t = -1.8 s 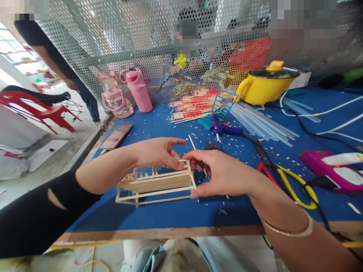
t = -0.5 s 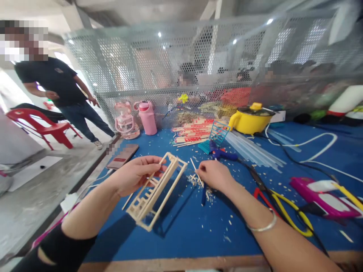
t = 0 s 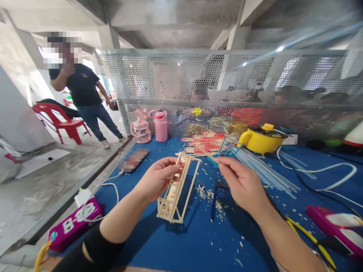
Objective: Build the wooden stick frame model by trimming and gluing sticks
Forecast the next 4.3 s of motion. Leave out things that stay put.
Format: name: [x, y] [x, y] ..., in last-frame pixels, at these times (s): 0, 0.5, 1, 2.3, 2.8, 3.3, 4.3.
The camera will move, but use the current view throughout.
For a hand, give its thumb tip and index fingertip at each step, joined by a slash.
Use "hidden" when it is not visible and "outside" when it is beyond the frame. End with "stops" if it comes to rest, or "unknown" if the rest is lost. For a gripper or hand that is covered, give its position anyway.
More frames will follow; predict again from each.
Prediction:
wooden stick frame model: [178, 189] [183, 184] [184, 186] [184, 191] [186, 191] [174, 170] [174, 174]
thin wooden stick: [216, 160] [199, 167] [201, 168] [208, 171] [210, 174] [225, 196] [191, 212]
thin wooden stick: [178, 160] [177, 159] hidden hidden hidden [189, 157] [143, 194]
left hand: [183, 165]/[182, 164] [183, 165]/[181, 165] [184, 168]/[181, 167] [192, 167]/[190, 166] [194, 167]/[192, 168] [187, 169]/[186, 171] [192, 223]/[195, 225]
right hand: [220, 165]/[213, 162] [211, 173]/[207, 171] [213, 173]/[208, 171] [217, 176]/[212, 175] [219, 179]/[214, 177] [235, 213]/[230, 208] [238, 204]/[234, 198]

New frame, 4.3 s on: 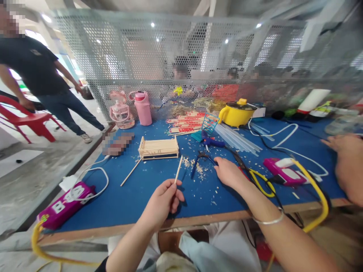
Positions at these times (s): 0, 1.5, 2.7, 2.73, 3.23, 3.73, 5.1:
wooden stick frame model: [159, 148] [159, 148] [165, 141] [165, 139] [171, 172] stops
thin wooden stick: [177, 175] [175, 177] [206, 137] [206, 135] [193, 139] [188, 147] [209, 194]
blue-handled cutting pliers: [203, 159] [212, 165] [207, 174] stops
left hand: [178, 182]/[181, 185] [181, 169]/[182, 178] [166, 140]/[163, 142] [167, 137]/[164, 139] [168, 161]/[166, 164] [154, 138]/[157, 140] [212, 200]/[219, 213]
right hand: [216, 166]/[214, 163] [222, 176]/[206, 157] [204, 148]/[200, 146] [204, 147]/[201, 145] [201, 144]/[196, 143] [195, 144]/[194, 147] [204, 184]/[215, 166]

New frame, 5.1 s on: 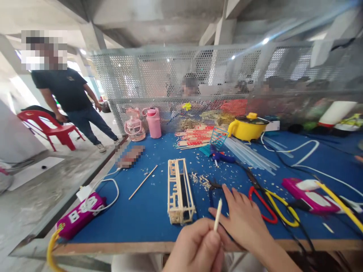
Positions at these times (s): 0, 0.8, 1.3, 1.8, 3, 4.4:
thin wooden stick: [217, 217] [216, 210] [250, 204] [234, 215] [202, 203] [217, 230]
scissors with red and yellow handles: [263, 195] [274, 198] [266, 204] [255, 198] [259, 219] [247, 232]
left hand: [221, 224]/[229, 240] [222, 218]/[222, 224] [266, 186]/[255, 190] [242, 189]/[236, 192] [202, 213]/[208, 206] [208, 235]/[220, 232]
right hand: [213, 203]/[224, 184] [268, 193]/[265, 191] [257, 195]/[258, 193] [288, 183]/[289, 185] [247, 238]/[230, 202] [233, 261]/[244, 243]

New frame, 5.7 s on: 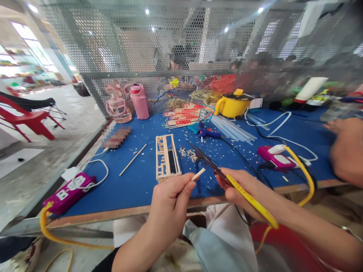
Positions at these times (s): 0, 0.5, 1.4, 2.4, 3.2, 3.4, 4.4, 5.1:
wooden stick frame model: [167, 159] [167, 159] [167, 159] [172, 168] [172, 167] [171, 166] [172, 166] [171, 163]
thin wooden stick: [196, 176] [198, 191] [185, 173] [179, 142] stops
scissors with red and yellow handles: [228, 179] [244, 177] [243, 172] stops
left hand: [192, 184]/[199, 184] [195, 193]/[202, 203] [160, 162]/[158, 163] [159, 135]/[153, 135] stops
right hand: [221, 197]/[226, 193] [226, 177]/[241, 186] unknown

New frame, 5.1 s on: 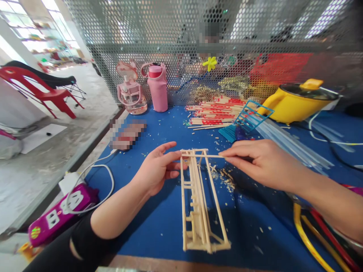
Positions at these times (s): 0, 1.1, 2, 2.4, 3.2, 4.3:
wooden stick frame model: [200, 199] [179, 181] [179, 181] [179, 181] [179, 181] [185, 198]
thin wooden stick: [213, 156] [275, 260] [219, 202] [230, 203] [222, 216] [222, 216]
blue-handled cutting pliers: [260, 209] [260, 209] [250, 196] [287, 202] [263, 209] [263, 209]
left hand: [183, 152]/[176, 143] outside [227, 218]/[235, 235] [243, 226]/[243, 231] [169, 158]/[169, 159] [173, 154]/[175, 147]
right hand: [229, 156]/[218, 158] outside [272, 200]/[265, 197] [300, 217]/[292, 209] [231, 177]/[230, 182] [178, 152]/[178, 157]

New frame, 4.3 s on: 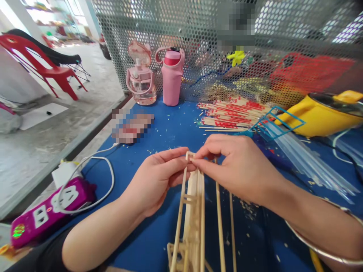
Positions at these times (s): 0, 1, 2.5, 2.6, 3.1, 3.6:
wooden stick frame model: [199, 215] [199, 222] [200, 227] [199, 226] stops
short cut piece of wooden stick: [192, 157] [195, 161] [203, 167] [203, 167] [202, 168] hidden
left hand: [190, 160]/[190, 151] [195, 161]/[195, 154] [207, 163]/[190, 149] stops
right hand: [196, 158]/[195, 165] [197, 164]/[196, 162] [211, 169]/[205, 169] [220, 163]/[213, 161] [228, 154]/[223, 152] [286, 171]/[271, 158]

